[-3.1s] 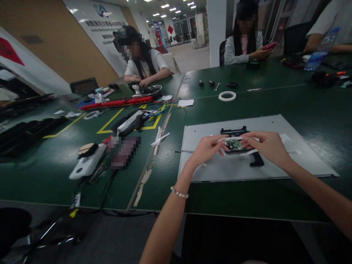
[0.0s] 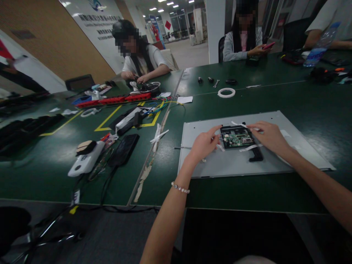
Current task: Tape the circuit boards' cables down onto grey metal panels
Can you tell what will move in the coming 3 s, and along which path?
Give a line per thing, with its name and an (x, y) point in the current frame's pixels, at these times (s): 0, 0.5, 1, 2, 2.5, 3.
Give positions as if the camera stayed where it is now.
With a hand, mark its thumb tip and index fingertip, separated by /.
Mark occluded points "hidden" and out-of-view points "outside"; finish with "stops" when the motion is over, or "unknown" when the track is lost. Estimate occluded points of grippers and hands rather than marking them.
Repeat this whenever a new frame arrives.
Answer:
right hand: (253, 130)/(247, 128) (251, 131)/(242, 123) (256, 136)/(248, 130) (259, 147)/(251, 134) (262, 150)/(255, 135) (278, 178)/(263, 149)

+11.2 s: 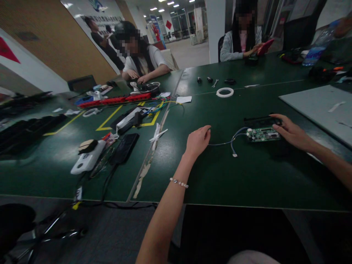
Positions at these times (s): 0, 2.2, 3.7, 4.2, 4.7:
green circuit board on black bracket with cables: (265, 133) (247, 137) (247, 137) (247, 138) hidden
white tape strip: (336, 106) (336, 106) hidden hidden (226, 138)
white tape strip: (344, 124) (293, 113) (226, 142) (226, 142) hidden
left hand: (209, 131)/(211, 127) (246, 140)/(243, 130) (239, 132)/(240, 128) (239, 133)/(239, 128) unknown
right hand: (275, 127)/(272, 116) (301, 117)/(295, 118) unknown

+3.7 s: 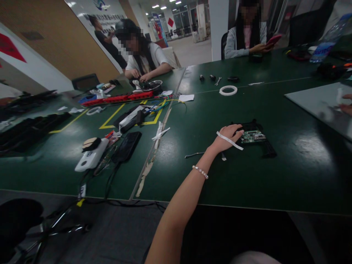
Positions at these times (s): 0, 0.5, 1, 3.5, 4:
white tape strip: (230, 141) (230, 141) hidden (225, 141) (221, 138)

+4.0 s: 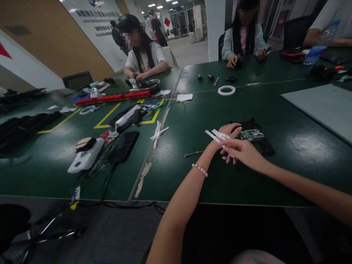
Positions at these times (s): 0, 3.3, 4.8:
grey metal panel: (326, 109) (310, 118) (289, 124)
green circuit board on black bracket with cables: (250, 134) (244, 129) (232, 124)
white tape strip: (223, 135) (224, 139) (215, 135)
white tape strip: (219, 137) (220, 139) (211, 136)
white tape strip: (218, 142) (213, 141) (206, 138)
left hand: (241, 129)/(241, 126) (240, 140)/(235, 112) (230, 135)/(225, 112)
right hand: (226, 148)/(218, 146) (279, 127)/(271, 118) (316, 114)/(325, 113)

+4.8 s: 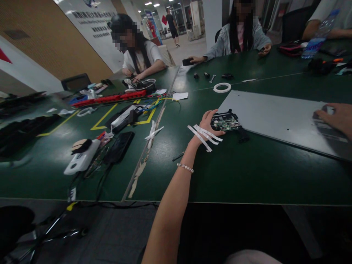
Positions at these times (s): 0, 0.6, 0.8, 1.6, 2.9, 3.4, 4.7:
grey metal panel: (286, 121) (259, 130) (257, 131) (251, 133) stops
green circuit board on black bracket with cables: (226, 122) (236, 131) (236, 132) (231, 132) (231, 133) (227, 129) (225, 129)
white tape strip: (210, 134) (214, 139) (214, 139) (213, 137) (203, 136) (201, 136) (197, 140)
white tape strip: (206, 135) (211, 139) (210, 139) (208, 137) (198, 137) (197, 137) (194, 141)
white tape strip: (200, 138) (204, 141) (203, 141) (201, 140) (192, 139) (191, 139) (189, 143)
left hand: (224, 134)/(219, 111) (229, 141)/(230, 115) (230, 143)/(231, 117) (230, 139)/(226, 113) (219, 141)/(219, 119) (217, 138)/(216, 114) (216, 142)/(212, 116)
right hand: (314, 110)/(323, 108) (281, 121)/(278, 110) (278, 121)/(274, 111) (275, 122)/(268, 113) (277, 121)/(269, 113) (276, 121)/(269, 113) (271, 121)/(263, 112)

